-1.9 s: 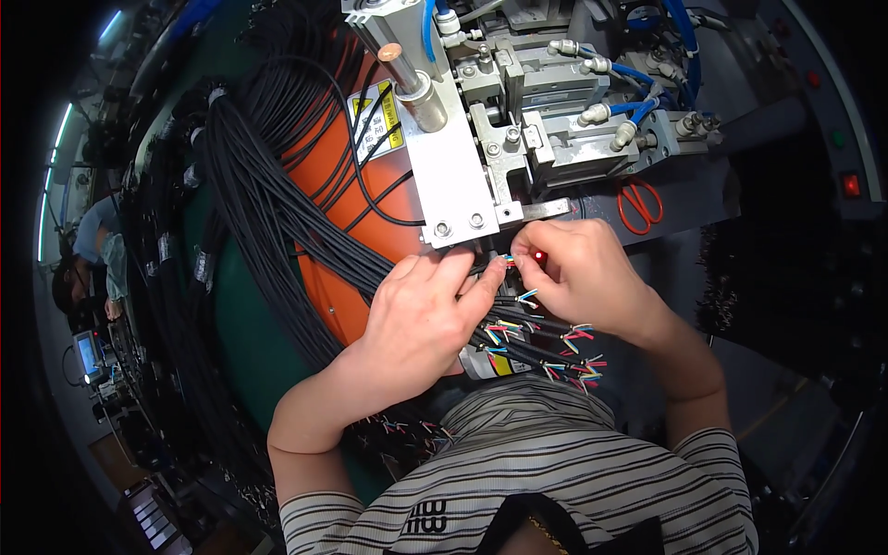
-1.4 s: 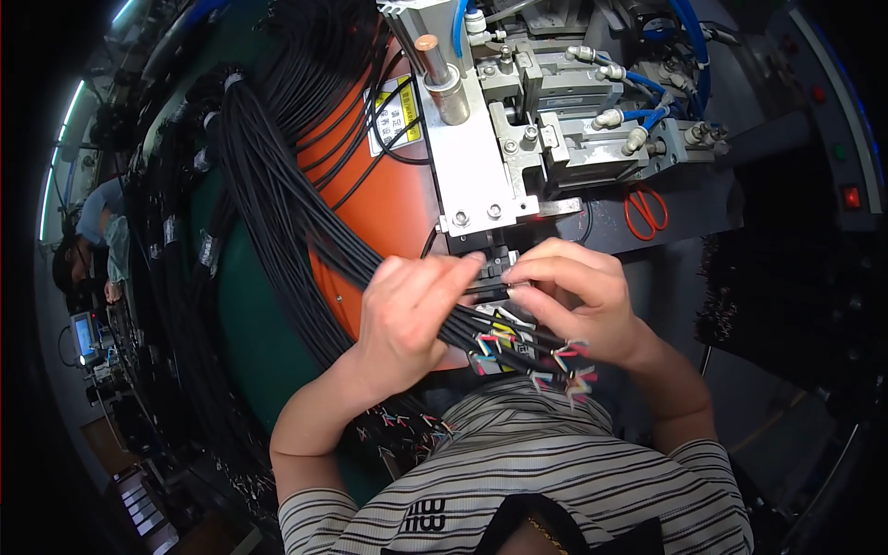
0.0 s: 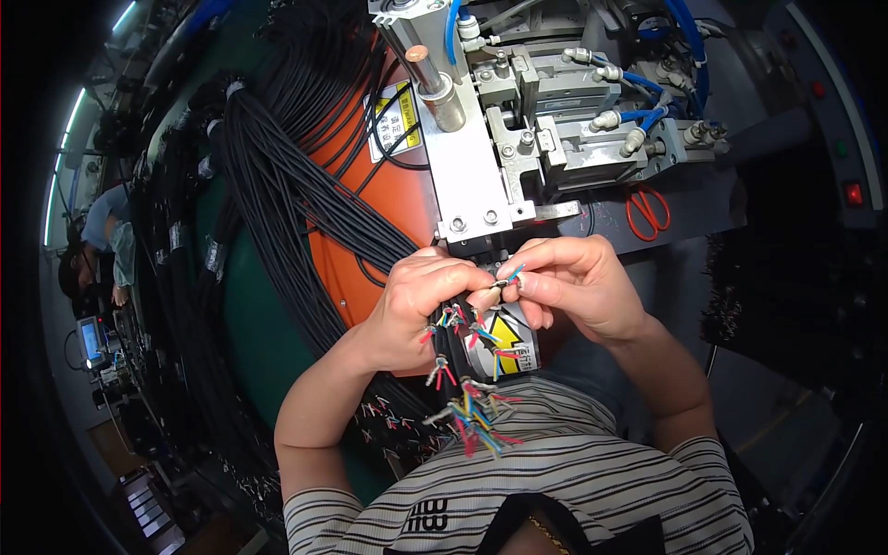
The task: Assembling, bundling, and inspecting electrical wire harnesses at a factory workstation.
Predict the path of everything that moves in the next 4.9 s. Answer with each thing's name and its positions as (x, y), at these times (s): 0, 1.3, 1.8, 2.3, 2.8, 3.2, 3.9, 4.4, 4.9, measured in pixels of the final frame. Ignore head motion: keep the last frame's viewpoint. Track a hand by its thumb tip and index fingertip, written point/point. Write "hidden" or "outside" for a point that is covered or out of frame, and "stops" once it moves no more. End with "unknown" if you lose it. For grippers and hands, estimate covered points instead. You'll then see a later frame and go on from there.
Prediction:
bundle of black cables: (340, 215) (340, 229) (339, 227) (324, 229) (319, 240) (328, 229) (335, 225) (335, 222) (337, 234)
black cable with colored wire ends: (497, 284) (494, 267) (507, 261) (485, 254) (422, 243) stops
black cable with colored wire ends: hidden hidden hidden hidden (486, 289) (500, 274) (504, 275) (502, 285) (491, 270)
left hand: (489, 315)/(488, 292) (480, 318)/(501, 265) (486, 312)/(509, 264) (430, 300)/(454, 265) (471, 319)/(464, 291) (477, 313)/(489, 273) (498, 310)/(497, 275) (490, 326)/(491, 302) (481, 317)/(503, 263)
right hand: (520, 280)/(496, 273) (527, 264)/(530, 261) (526, 263)/(530, 253) (524, 259)/(529, 257) (512, 292)/(496, 263) (521, 267)/(502, 253) (532, 268)/(503, 267) (517, 278)/(514, 269) (527, 267)/(534, 265)

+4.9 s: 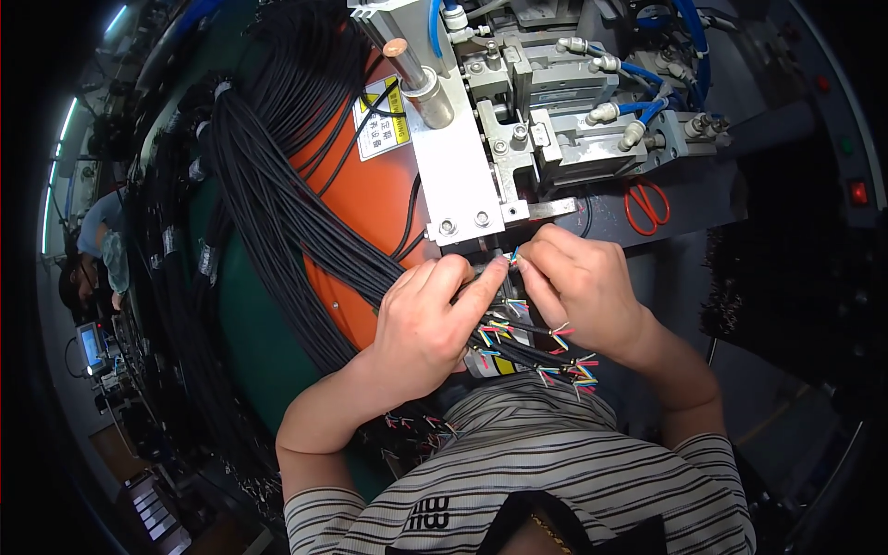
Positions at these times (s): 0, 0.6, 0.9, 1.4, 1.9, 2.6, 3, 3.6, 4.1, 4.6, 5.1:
bundle of black cables: (326, 236) (328, 240) (324, 242) (317, 245) (323, 238) (319, 233) (323, 233) (325, 236) (325, 241) (325, 242) (310, 244)
black cable with colored wire ends: (486, 269) (499, 261) (485, 267) (421, 245) hidden hidden hidden hidden hidden hidden hidden
black cable with colored wire ends: hidden hidden hidden (477, 307) (498, 282) (492, 271) (496, 285) (499, 275) (501, 262) (503, 259) (475, 266)
left hand: (476, 317)/(498, 262) (485, 308)/(504, 259) (470, 303)/(500, 261) (458, 304)/(466, 277) (471, 324)/(487, 282) (486, 311)/(481, 279) (489, 329)/(485, 294) (480, 308)/(493, 275) (475, 310)/(494, 257) (483, 306)/(500, 265) (422, 305)/(454, 265)
right hand: (522, 266)/(530, 264) (520, 264)/(530, 259) (523, 262)/(530, 260) (508, 305)/(498, 270) (511, 290)/(499, 272) (509, 292)/(496, 251) (519, 280)/(494, 279) (517, 271)/(529, 268) (522, 265)/(531, 264) (524, 262)/(534, 258) (524, 258)/(525, 247)

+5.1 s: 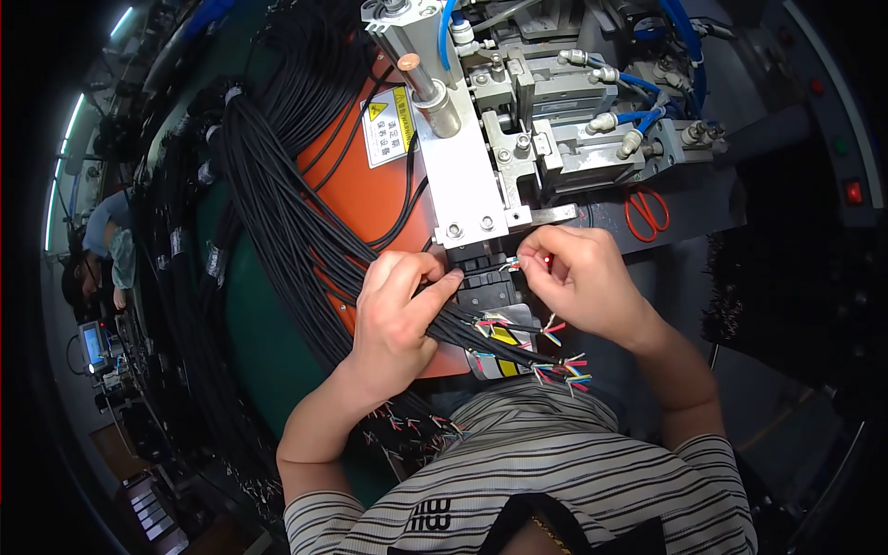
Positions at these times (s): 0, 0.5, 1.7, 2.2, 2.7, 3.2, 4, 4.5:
black cable with colored wire ends: (479, 271) (426, 247) hidden hidden hidden hidden hidden hidden
black cable with colored wire ends: hidden (473, 294) (499, 279) (507, 285) (499, 277) (502, 270) (502, 267) (505, 262)
left hand: (427, 308)/(459, 270) (438, 303)/(456, 268) (485, 305)/(489, 276) (493, 312)/(497, 283) (488, 314)/(485, 296) (476, 320)/(494, 267) (486, 315)/(507, 270) (492, 308)/(503, 269)
right hand: (526, 264)/(528, 252) (505, 294)/(499, 274) (513, 276)/(498, 270) (523, 275)/(507, 276) (519, 276)/(507, 267) (526, 272)/(535, 270) (524, 270)/(533, 272) (525, 268)/(529, 262)

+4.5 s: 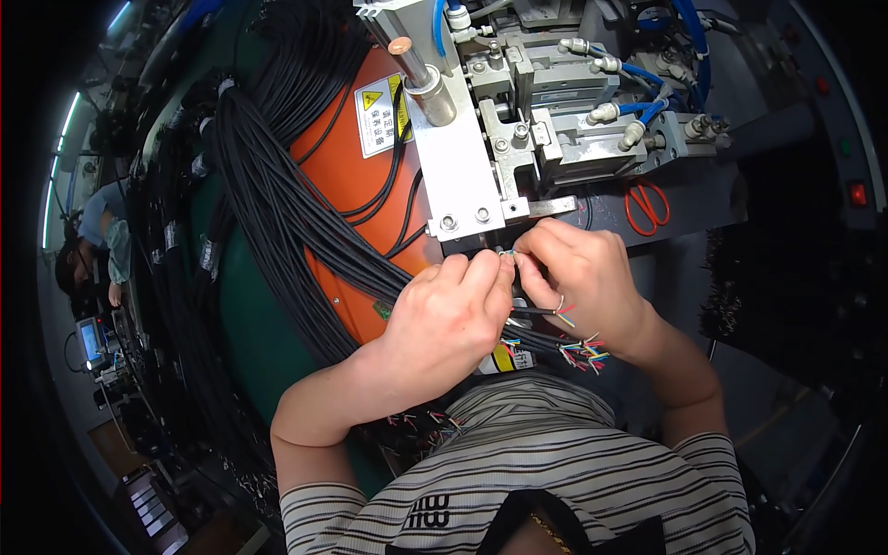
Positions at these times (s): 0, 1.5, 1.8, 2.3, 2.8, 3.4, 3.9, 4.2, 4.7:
bundle of black cables: (319, 236) (300, 235) (296, 227) (301, 223) (305, 229) stops
black cable with colored wire ends: (502, 255) (400, 240) stops
black cable with colored wire ends: hidden (489, 270) (499, 266) (507, 273) (499, 270) (503, 284) (505, 283) (498, 262) (498, 265)
left hand: (488, 301)/(500, 261) (475, 309)/(478, 270) (483, 299)/(488, 264) (476, 314)/(496, 266) (474, 311)/(492, 265) (486, 312)/(492, 288) (489, 312)/(492, 292) (470, 320)/(490, 260) (466, 330)/(490, 260)
right hand: (522, 261)/(526, 255) (510, 276)/(505, 245) (511, 265)/(498, 253) (507, 283)/(499, 262) (529, 272)/(500, 256) (523, 272)/(505, 263) (521, 277)/(510, 266) (523, 264)/(533, 265) (526, 266)/(530, 264)

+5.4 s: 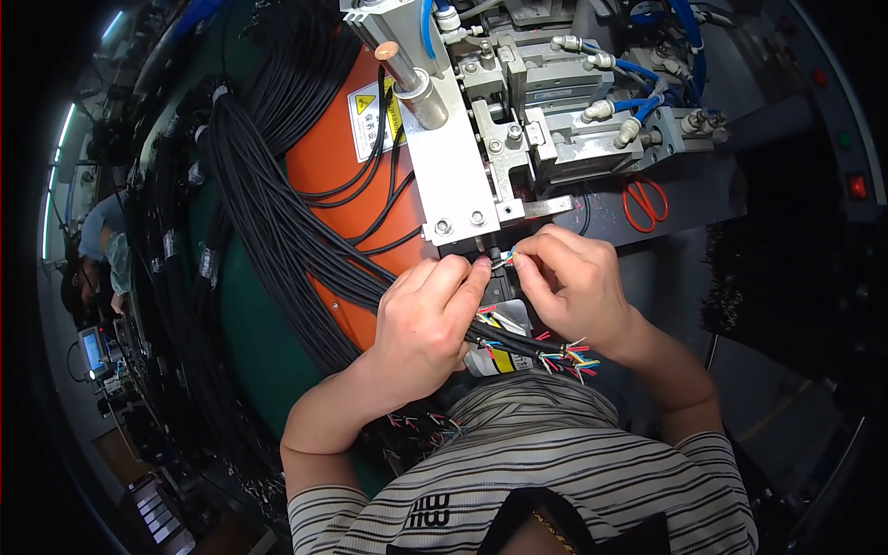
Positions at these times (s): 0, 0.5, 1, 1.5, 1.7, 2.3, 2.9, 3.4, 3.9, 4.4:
left hand: (460, 327)/(485, 262) (474, 307)/(483, 274) (476, 301)/(485, 260) (484, 293)/(479, 267) (486, 291)/(482, 268) (477, 291)/(478, 271) (485, 294)/(481, 275) (481, 311)/(486, 271) (466, 323)/(493, 260) (475, 307)/(500, 263)
right hand: (520, 259)/(522, 256) (508, 276)/(511, 267) (513, 272)/(504, 264) (499, 290)/(491, 259) (504, 282)/(506, 258) (501, 273)/(500, 275) (506, 272)/(503, 262) (505, 273)/(507, 268) (522, 266)/(527, 264) (519, 264)/(520, 252)

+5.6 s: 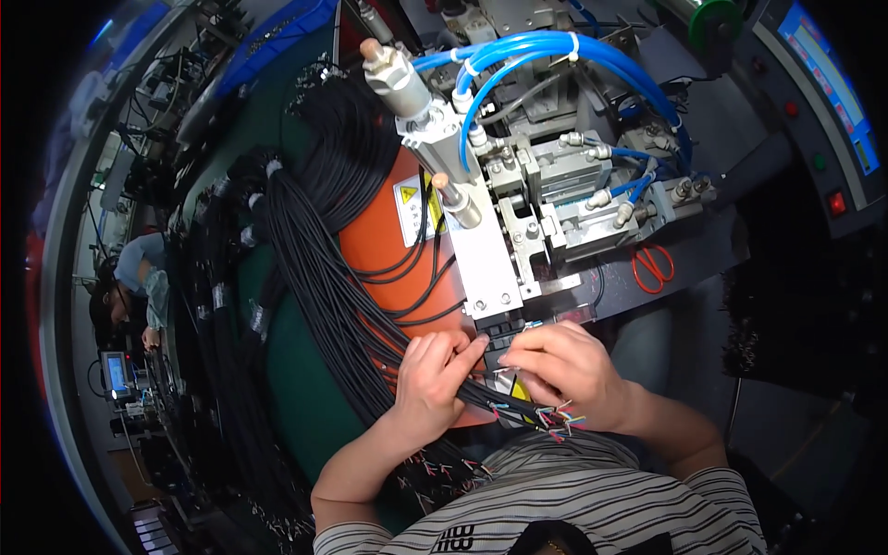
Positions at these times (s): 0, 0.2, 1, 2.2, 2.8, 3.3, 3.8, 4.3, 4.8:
bundle of black cables: (333, 305) (329, 297) (372, 321) (344, 318) (345, 319) (343, 317) (346, 315) (346, 328) (351, 318)
black cable with connector: hidden hidden (399, 123) (430, 385) (433, 390) (437, 391) hidden hidden hidden
left hand: (459, 373)/(479, 337) (474, 373)/(468, 329) (408, 90)/(414, 84) (402, 397)/(401, 394) (409, 403)/(406, 397) (415, 399)/(411, 387) (249, 19)/(235, 30) (464, 395)/(470, 353) (493, 361)/(490, 345)
right hand: (525, 381)/(509, 357) (507, 405)/(476, 369) (473, 415)/(456, 396) (479, 380)/(471, 362) (486, 371)/(470, 365) (480, 379)/(468, 363) (470, 384)/(462, 374) (469, 403)/(469, 389) (533, 345)/(521, 312)

